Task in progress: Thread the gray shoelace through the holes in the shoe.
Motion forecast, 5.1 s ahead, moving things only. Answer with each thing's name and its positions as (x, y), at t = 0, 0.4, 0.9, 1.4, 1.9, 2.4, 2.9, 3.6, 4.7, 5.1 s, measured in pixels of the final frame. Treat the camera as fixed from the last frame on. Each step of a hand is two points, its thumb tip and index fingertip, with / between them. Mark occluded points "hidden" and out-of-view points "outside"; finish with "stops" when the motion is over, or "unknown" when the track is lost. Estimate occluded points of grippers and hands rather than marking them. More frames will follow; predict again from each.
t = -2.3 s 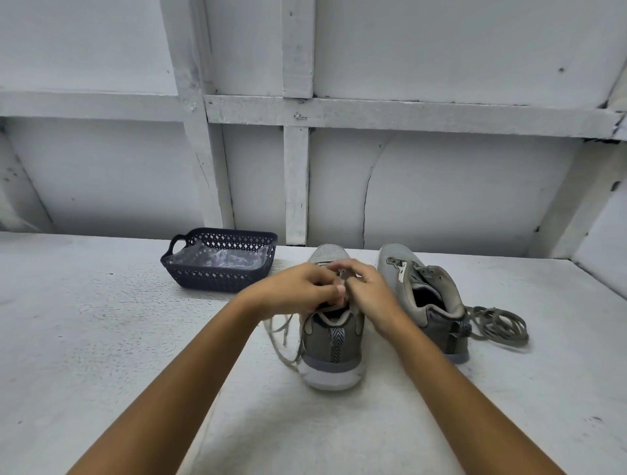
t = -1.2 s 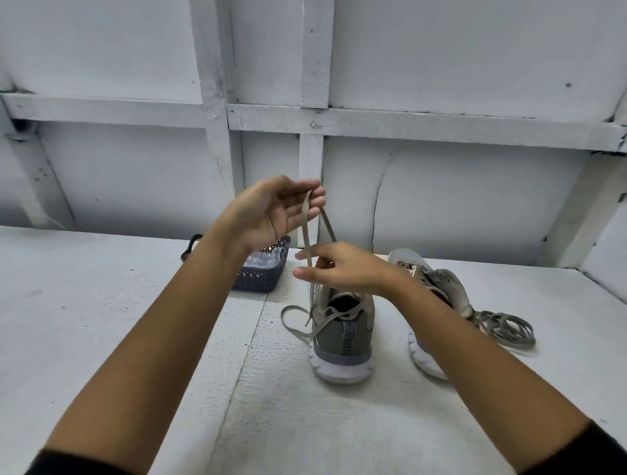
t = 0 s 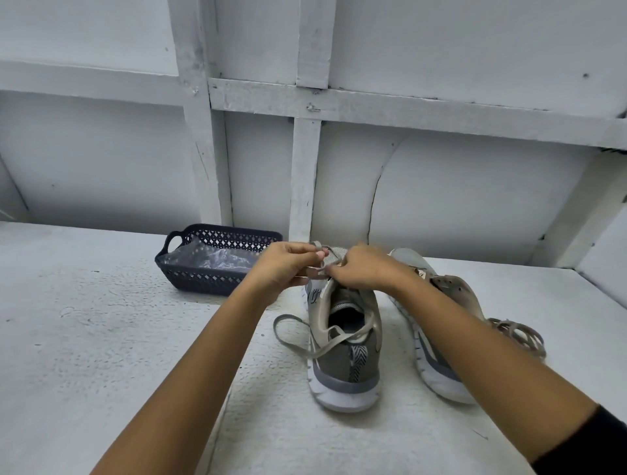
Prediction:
gray shoelace: (318, 274) (328, 271) (330, 265) (331, 265) (335, 265) (337, 263) (335, 268) (334, 277) (347, 279) (378, 229)
left hand: (324, 258)/(327, 254) (328, 270)/(331, 268) (326, 267)/(328, 267) (326, 271)/(330, 266) (330, 269)/(333, 266) (333, 261)/(340, 273) (333, 272)/(343, 268) (327, 273)/(339, 270) (329, 273)/(344, 273) (335, 273)/(329, 259)
right hand: (327, 264)/(349, 276) (338, 280)/(342, 283) (337, 285)/(337, 288) (339, 284)/(336, 287) (337, 284)/(335, 287) (339, 280)/(336, 284) (347, 265)/(343, 269) (334, 274)/(336, 280) (342, 290)/(343, 294) (389, 202)/(384, 205)

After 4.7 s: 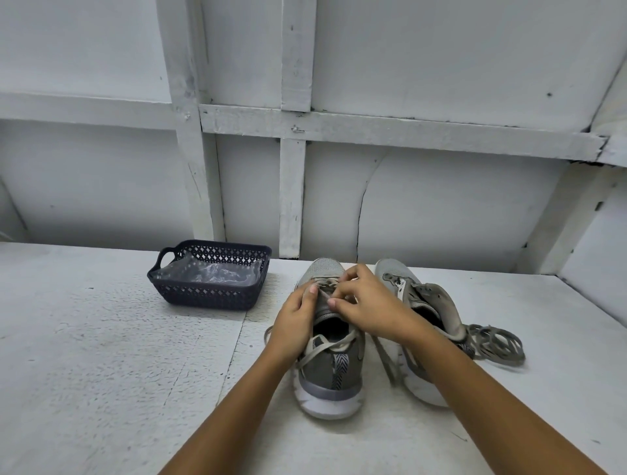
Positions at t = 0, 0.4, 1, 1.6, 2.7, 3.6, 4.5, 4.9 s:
gray shoelace: (330, 289) (355, 240) (347, 277) (334, 286) (357, 234) (346, 257) (348, 279) (347, 278)
left hand: (313, 284)/(328, 283) (318, 284)/(313, 271) (321, 277)/(319, 281) (311, 281)/(316, 285) (364, 248)/(374, 265) (330, 221)/(332, 237) (335, 297)/(343, 301) (336, 298)/(341, 295)
right hand: (325, 300)/(326, 304) (364, 215)/(358, 218) (343, 256)/(351, 282) (334, 286)/(354, 291) (356, 190)/(355, 188) (359, 270)/(357, 276) (350, 279)/(347, 275) (347, 276)/(351, 275)

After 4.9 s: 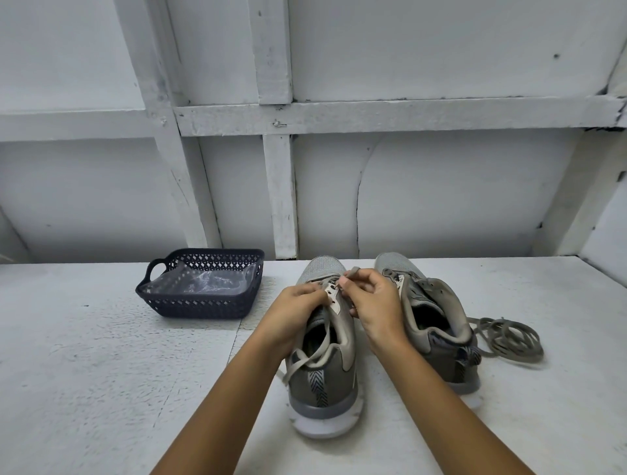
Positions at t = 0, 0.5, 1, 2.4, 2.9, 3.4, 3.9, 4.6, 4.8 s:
gray shoelace: (340, 279) (338, 283) (337, 285) (328, 293) (312, 296) (336, 333) (301, 295) (293, 283) (306, 274)
left hand: (329, 302)/(335, 298) (336, 297)/(342, 302) (331, 291)/(338, 305) (328, 276)/(325, 285) (297, 293)/(297, 302) (323, 378)/(332, 352) (267, 258)/(275, 276) (276, 246)/(296, 262) (282, 271)/(298, 281)
right hand: (340, 277)/(344, 276) (339, 287)/(341, 287) (331, 287)/(330, 297) (344, 285)/(334, 292) (343, 287)/(340, 275) (345, 299)/(338, 309) (358, 307)/(332, 322) (281, 227)/(275, 250) (292, 195)/(282, 216)

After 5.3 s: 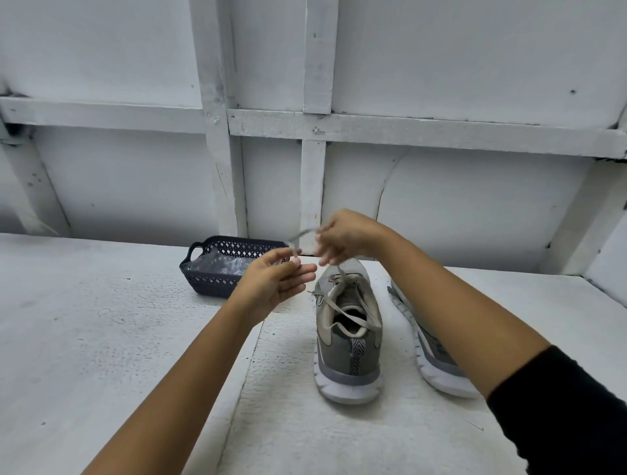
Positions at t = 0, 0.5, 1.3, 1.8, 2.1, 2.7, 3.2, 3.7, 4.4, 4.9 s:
gray shoelace: (328, 262) (330, 277) (338, 277) (342, 277) (343, 278) (335, 277) (371, 288) (342, 294) (378, 306) (380, 251)
left hand: (299, 260)/(305, 252) (326, 259)/(327, 257) (334, 276)/(336, 273) (333, 276)/(335, 274) (335, 277)/(335, 272) (351, 283)/(344, 282) (335, 280)/(322, 265) (331, 282)/(325, 270) (334, 280)/(339, 285) (398, 280)/(404, 294)
right hand: (318, 237)/(315, 250) (333, 275)/(347, 289) (344, 285)/(343, 290) (342, 285)/(341, 290) (343, 285)/(342, 291) (341, 288)/(338, 291) (394, 248)/(396, 250) (338, 282)/(339, 283) (394, 282)/(394, 294) (379, 217)/(375, 214)

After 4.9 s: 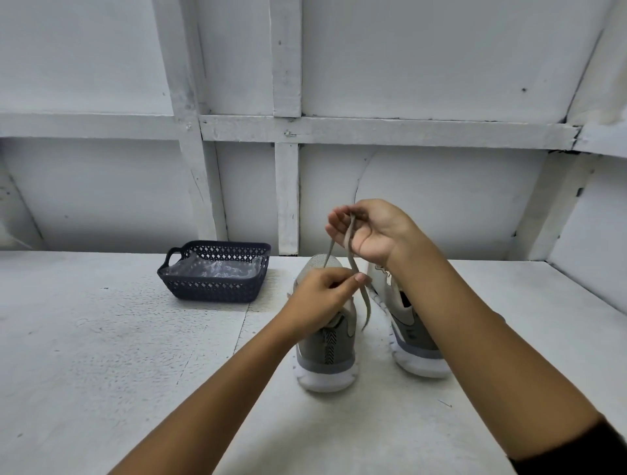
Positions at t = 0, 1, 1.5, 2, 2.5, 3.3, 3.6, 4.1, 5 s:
gray shoelace: (348, 245) (340, 251) (340, 271) (340, 272) (337, 272) (308, 281) (332, 278) (322, 275) (282, 255)
left hand: (365, 271)/(372, 284) (349, 275)/(338, 285) (335, 284)/(342, 287) (328, 276)/(334, 274) (332, 277)/(334, 278) (262, 246)/(268, 252) (331, 275)/(324, 268) (318, 268)/(316, 282) (273, 228)/(274, 248)
right hand: (347, 212)/(341, 209) (360, 263)/(356, 255) (345, 272)/(348, 270) (346, 272)/(352, 273) (339, 273)/(337, 286) (340, 271)/(336, 280) (342, 272)/(337, 280) (336, 274)/(328, 266) (335, 278)/(314, 291)

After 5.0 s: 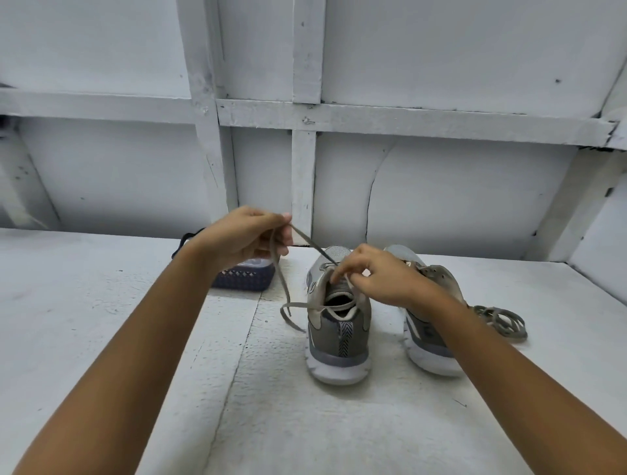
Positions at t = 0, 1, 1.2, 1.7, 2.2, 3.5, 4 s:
gray shoelace: (299, 245) (315, 248) (320, 253) (320, 260) (327, 261) (339, 267) (342, 280)
left hand: (291, 217)/(292, 237) (309, 254)/(318, 255) (302, 243)/(308, 238) (314, 248)/(313, 244) (327, 264)/(328, 260) (324, 272)/(325, 269) (318, 270)/(326, 269)
right hand: (352, 270)/(329, 283) (321, 209)/(312, 220) (323, 227)/(319, 225) (324, 269)/(332, 283) (332, 273)/(333, 280) (363, 252)/(354, 258) (339, 268)/(341, 273)

